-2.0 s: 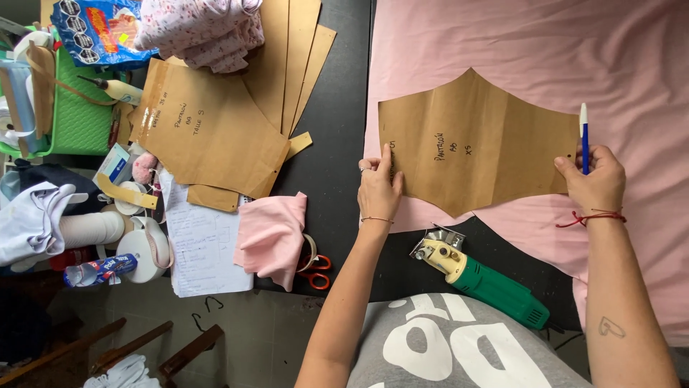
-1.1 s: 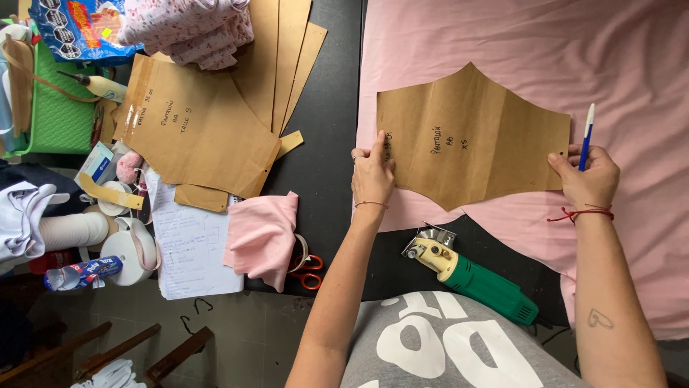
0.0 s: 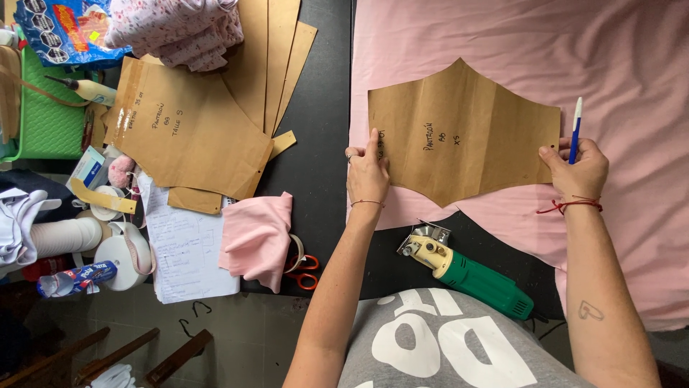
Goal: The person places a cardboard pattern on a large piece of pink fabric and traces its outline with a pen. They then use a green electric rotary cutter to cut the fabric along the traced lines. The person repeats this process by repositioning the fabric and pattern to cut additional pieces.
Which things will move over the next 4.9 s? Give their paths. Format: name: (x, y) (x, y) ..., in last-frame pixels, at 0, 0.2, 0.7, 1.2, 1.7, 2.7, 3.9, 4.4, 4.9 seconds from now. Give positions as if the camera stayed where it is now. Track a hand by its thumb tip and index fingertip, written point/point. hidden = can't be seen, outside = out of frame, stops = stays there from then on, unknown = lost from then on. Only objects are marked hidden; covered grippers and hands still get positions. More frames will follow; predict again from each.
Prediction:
blue pen with white cap: (576, 131) (577, 132) (576, 134) (576, 133) (577, 133) (577, 134) (583, 133) (582, 136) (455, 121)
left hand: (383, 162)/(375, 131) (384, 162)/(374, 129) (381, 153)/(389, 103) (374, 145)/(390, 103) (374, 145)/(391, 104) (377, 146)/(389, 103) (441, 158)/(399, 99) (476, 172)/(443, 117) (464, 170)/(436, 125)
right hand: (543, 148)/(559, 144) (544, 148)/(559, 145) (544, 150)/(559, 147) (545, 149)/(560, 145) (545, 149)/(560, 146) (545, 150)/(559, 148) (550, 150)/(563, 150) (550, 151)/(563, 150) (428, 126)/(430, 127)

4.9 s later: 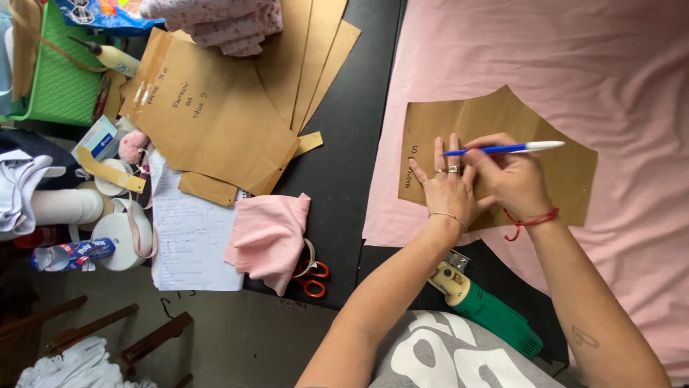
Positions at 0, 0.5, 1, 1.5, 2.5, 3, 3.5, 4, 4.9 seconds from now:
blue pen with white cap: (504, 149) (413, 132) (461, 82) (534, 78) (657, 175) (612, 243) (558, 229) (578, 218) (443, 201)
left hand: (498, 197)/(476, 148) (484, 190)/(464, 169) (493, 195)/(473, 153) (499, 192)/(477, 136) (516, 197)/(536, 158) (552, 211)/(554, 158) (478, 211)/(525, 174) (490, 207)/(538, 175) (404, 189)/(431, 187)
right hand: (474, 149)/(475, 150) (400, 150)/(401, 148) (434, 86)/(436, 83) (503, 83)/(506, 79) (629, 158)/(634, 157) (605, 222)/(608, 216) (529, 230)/(529, 222) (548, 221)/(550, 216) (422, 202)/(418, 195)

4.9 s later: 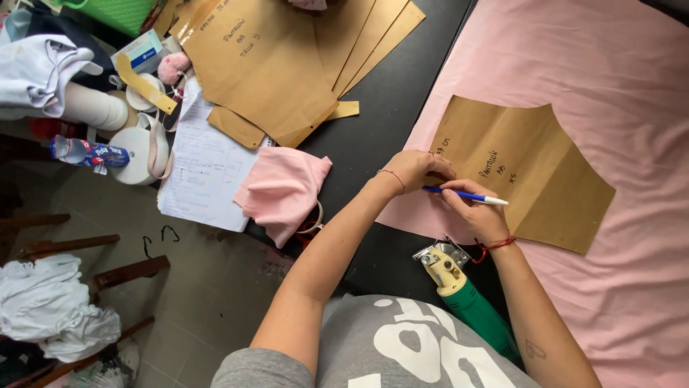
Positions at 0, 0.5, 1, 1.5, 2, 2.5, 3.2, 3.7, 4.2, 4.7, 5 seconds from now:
brown cardboard pattern marked XS: (517, 175) (517, 175) (503, 158) (317, 90) stops
blue pen with white cap: (465, 195) (518, 256) (557, 310) stops
green electric rotary cutter: (466, 302) (466, 302) (466, 300) (473, 305) (458, 312) (437, 275) (458, 258) (495, 253) (533, 260) (564, 275) (580, 311)
left hand: (427, 177)/(454, 182) (421, 174)/(452, 179) (426, 142)/(424, 133) (272, 68)/(245, 32) (452, 236)/(457, 224) (458, 215)/(455, 219) (462, 204)/(462, 210) (467, 202)/(464, 205) (470, 202)/(462, 206) (472, 209)/(460, 208) (491, 221)/(486, 219)
right hand: (444, 191)/(442, 184) (502, 246)/(497, 244) (497, 309)/(515, 300) (458, 319)/(481, 296) (441, 304)/(460, 310) (428, 257)/(438, 270) (459, 236)/(464, 250) (502, 233)/(500, 244) (544, 242)/(529, 249) (567, 258)/(560, 267) (563, 299)/(569, 300)

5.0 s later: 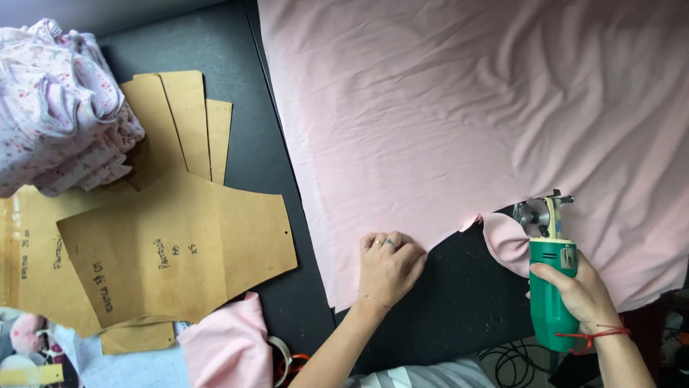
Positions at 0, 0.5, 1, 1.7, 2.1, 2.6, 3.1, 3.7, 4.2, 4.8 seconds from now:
green electric rotary cutter: (552, 265) (565, 239) (560, 187) (580, 136) (558, 122) (516, 115) (475, 109) (456, 78) (431, 50) (411, 68)
left hand: (427, 254)/(422, 254) (506, 231)/(509, 210) (508, 230)/(508, 213) (508, 234)/(508, 210) (505, 234)/(506, 206) (505, 240)/(506, 211) (407, 151)/(409, 134) (410, 163)/(406, 142) (406, 162)/(400, 143) (403, 162)/(399, 143)
right hand: (532, 265)/(537, 258) (548, 243)/(552, 234) (537, 190)/(545, 183) (580, 159)/(558, 129) (559, 146)/(548, 125) (515, 140)/(501, 118) (473, 129)/(462, 114) (459, 101)/(444, 87) (453, 63)/(404, 56) (433, 81)/(391, 77)

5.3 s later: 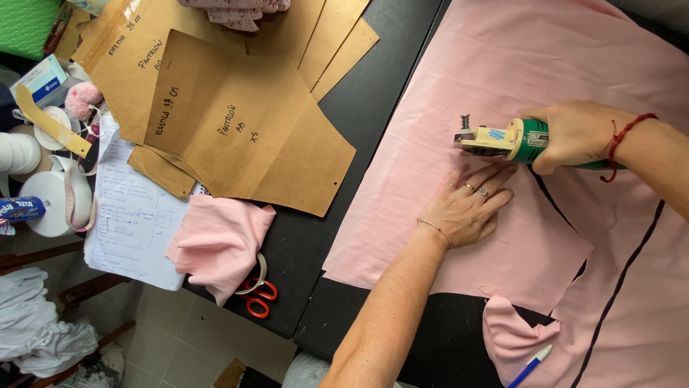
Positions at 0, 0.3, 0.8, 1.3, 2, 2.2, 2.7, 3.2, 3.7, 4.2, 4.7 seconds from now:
green electric rotary cutter: (535, 141) (507, 138) (465, 132) (442, 166) (486, 365) (476, 357) (471, 326) (441, 290) (415, 321) (356, 312) (357, 277)
narrow pink fabric scrap: hidden hidden hidden hidden hidden hidden hidden hidden (315, 262) (325, 239) (339, 227)
left hand: (494, 212)/(507, 193) (497, 214)/(511, 194) (498, 214)/(512, 192) (495, 225)/(495, 217) (401, 332)/(413, 319) (398, 332)/(411, 321) (395, 333)/(406, 325) (395, 332)/(408, 321) (299, 273)/(293, 281) (331, 257)/(340, 249) (328, 256)/(337, 252)
right hand: (543, 171)/(523, 145) (511, 168)/(495, 139) (465, 160)/(455, 131) (430, 200)/(435, 149) (471, 386)/(482, 347) (461, 374)/(473, 349) (455, 345)/(464, 311) (429, 314)/(431, 275) (394, 333)/(406, 302) (322, 298)/(367, 298) (319, 260)/(366, 263)

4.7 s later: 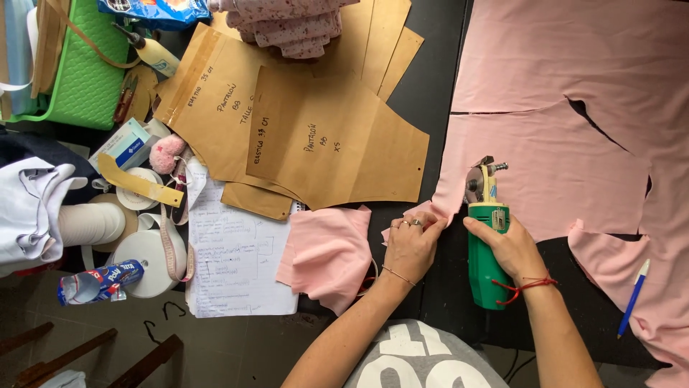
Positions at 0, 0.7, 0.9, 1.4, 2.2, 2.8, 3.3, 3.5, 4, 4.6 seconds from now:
blue pen with white cap: (634, 297) (634, 297) (634, 297) (634, 297) (634, 297) (634, 297) (634, 297) (634, 297) (632, 293) (607, 256)
green electric rotary cutter: (488, 228) (491, 173) (492, 162) (512, 233) (616, 316) (635, 342) outside outside (688, 297) hidden
pink fabric pants panel: (549, 170) (549, 170) (549, 170) (549, 170) (549, 170) (580, 185) (503, 205) (497, 212) (524, 209) (520, 217)
narrow pink fabric scrap: (439, 200) (442, 192) (443, 195) (371, 346) hidden hidden hidden hidden hidden hidden
left hand: (435, 230)/(445, 223) (423, 238)/(432, 231) (422, 241)/(431, 237) (340, 358)/(349, 362) (413, 306)/(421, 300) (503, 202)/(490, 200) (433, 231)/(422, 204) (434, 229)/(418, 200) (569, 300)/(566, 250) (387, 297)/(380, 299)
right hand: (454, 220)/(481, 220) (455, 167)/(477, 172) (453, 157)/(477, 163) (498, 244)/(500, 236) (602, 333)/(615, 311) (632, 357)/(657, 334) (673, 296)/outside (676, 296)/outside (631, 300)/(633, 309) (578, 286)/(590, 266)

